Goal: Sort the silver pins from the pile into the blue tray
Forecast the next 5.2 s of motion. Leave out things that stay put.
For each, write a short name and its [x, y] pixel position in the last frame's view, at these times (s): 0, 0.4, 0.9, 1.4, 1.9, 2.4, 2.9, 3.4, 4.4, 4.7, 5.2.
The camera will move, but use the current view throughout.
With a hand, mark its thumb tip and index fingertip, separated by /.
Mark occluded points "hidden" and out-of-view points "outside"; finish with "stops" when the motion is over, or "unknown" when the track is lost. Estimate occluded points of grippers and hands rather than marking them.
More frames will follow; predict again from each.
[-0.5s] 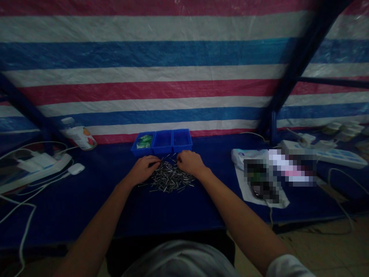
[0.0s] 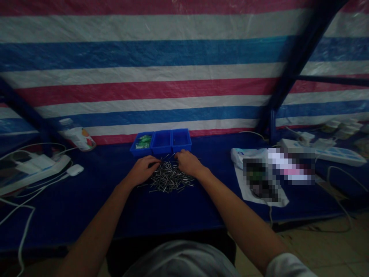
left hand: [160, 163]/[162, 163] [161, 160]/[161, 158] [162, 161]/[162, 161] [160, 158]/[160, 159] [160, 159]/[160, 160] [160, 159]/[160, 161] [159, 158]/[159, 162] [154, 156]/[153, 158] stops
right hand: [181, 161]/[175, 158] [176, 158]/[168, 156] [171, 160]/[162, 160] [167, 160]/[160, 157] [167, 160]/[160, 157] [167, 160]/[160, 157] [178, 164]/[173, 157] [257, 195]/[255, 177] [253, 193]/[252, 181] [247, 192]/[251, 180] [238, 189]/[249, 178]

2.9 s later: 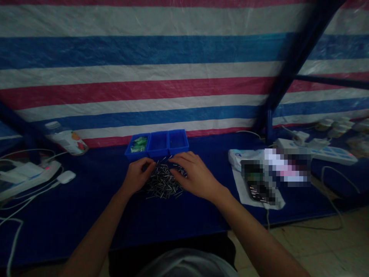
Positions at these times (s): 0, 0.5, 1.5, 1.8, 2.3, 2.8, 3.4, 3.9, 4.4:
left hand: [155, 162]/[155, 166] [149, 160]/[149, 162] [150, 161]/[149, 162] [151, 161]/[150, 163] [151, 161]/[150, 162] [150, 160]/[149, 162] [149, 160]/[148, 162] [153, 162]/[152, 166] [154, 161]/[155, 165]
right hand: [174, 170]/[169, 162] [254, 197]/[251, 178] [250, 195]/[249, 183] [244, 194]/[248, 182] [235, 192]/[245, 179] [244, 193]/[252, 181] [254, 208]/[254, 197] [164, 179]/[158, 165] [158, 162]/[151, 155]

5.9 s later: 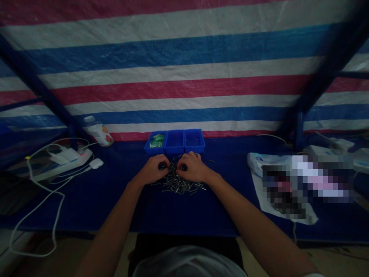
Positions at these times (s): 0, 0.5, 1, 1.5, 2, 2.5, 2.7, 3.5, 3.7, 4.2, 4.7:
left hand: [165, 168]/[169, 168] [165, 164]/[164, 168] [167, 158]/[165, 164] [165, 155]/[164, 158] [167, 161]/[168, 161] [168, 164]/[169, 164] [168, 163]/[169, 164] [168, 162]/[169, 162] [168, 162]/[169, 162] [175, 163]/[175, 156] [177, 168]/[179, 162]
right hand: [178, 171]/[179, 171] [172, 180]/[170, 178] [171, 169]/[172, 169] [184, 145]/[183, 151] [187, 158]/[185, 156] [187, 160]/[185, 163] [188, 160]/[185, 160] [188, 142]/[189, 150] [193, 140]/[193, 147] [186, 159]/[180, 157] [189, 157]/[185, 155]

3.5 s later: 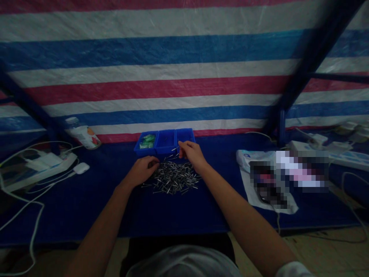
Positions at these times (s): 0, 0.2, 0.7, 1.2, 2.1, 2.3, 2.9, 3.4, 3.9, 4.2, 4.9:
silver pin: hidden hidden hidden hidden hidden hidden [173, 159] [172, 161] [171, 155] [172, 143] hidden
left hand: [159, 164]/[160, 164] [159, 164]/[160, 164] [166, 165]/[167, 157] [168, 169]/[170, 163] [168, 170]/[169, 163] [168, 170]/[169, 163] [167, 168]/[168, 162] [166, 167]/[167, 162] stops
right hand: [178, 142]/[179, 151] [184, 140]/[184, 148] [177, 160]/[172, 158] [180, 158]/[177, 155] [187, 158]/[183, 158] [186, 159]/[182, 158] [177, 158]/[170, 155] [172, 157]/[168, 149] [171, 152]/[170, 145] [176, 144]/[176, 143] [179, 142]/[178, 147]

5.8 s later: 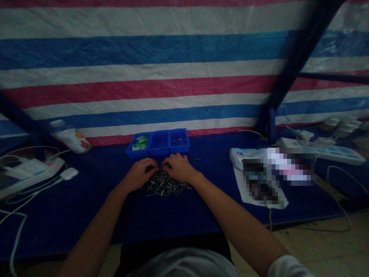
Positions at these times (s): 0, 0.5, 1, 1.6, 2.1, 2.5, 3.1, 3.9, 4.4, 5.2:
silver pin: hidden [157, 164] [156, 160] [162, 150] [174, 146] hidden hidden hidden hidden hidden
silver pin: [196, 158] [196, 158] [196, 158] hidden hidden hidden hidden hidden [176, 146] hidden
left hand: [159, 168]/[158, 170] [157, 163]/[157, 165] [155, 160]/[155, 161] [155, 163]/[156, 162] [154, 163]/[154, 162] [154, 163]/[154, 162] [155, 163]/[154, 162] [154, 163]/[154, 162] [153, 163]/[154, 163] [150, 164]/[153, 163]
right hand: [164, 167]/[163, 166] [160, 167]/[157, 165] [161, 163]/[152, 159] [167, 146]/[166, 144] [178, 142]/[179, 148] [180, 153]/[178, 153] [191, 156]/[187, 156] [191, 156]/[187, 154] [176, 146]/[173, 144] [184, 155]/[182, 156]

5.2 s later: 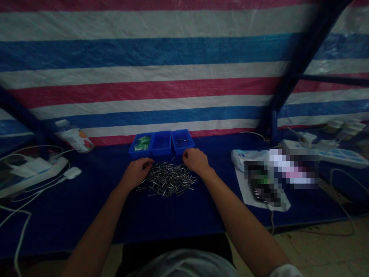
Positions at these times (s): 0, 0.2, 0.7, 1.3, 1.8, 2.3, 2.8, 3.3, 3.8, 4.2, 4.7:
silver pin: hidden hidden hidden hidden hidden hidden hidden [174, 156] [175, 154] [174, 145] hidden
right hand: [186, 155]/[184, 156] [189, 157]/[184, 157] [186, 163]/[181, 159] [187, 165]/[181, 161] [185, 167]/[179, 162] [185, 167]/[180, 165] [181, 160]/[178, 158] [175, 157]/[172, 156] [176, 156]/[171, 146] [177, 143]/[175, 141] [186, 138]/[185, 142]

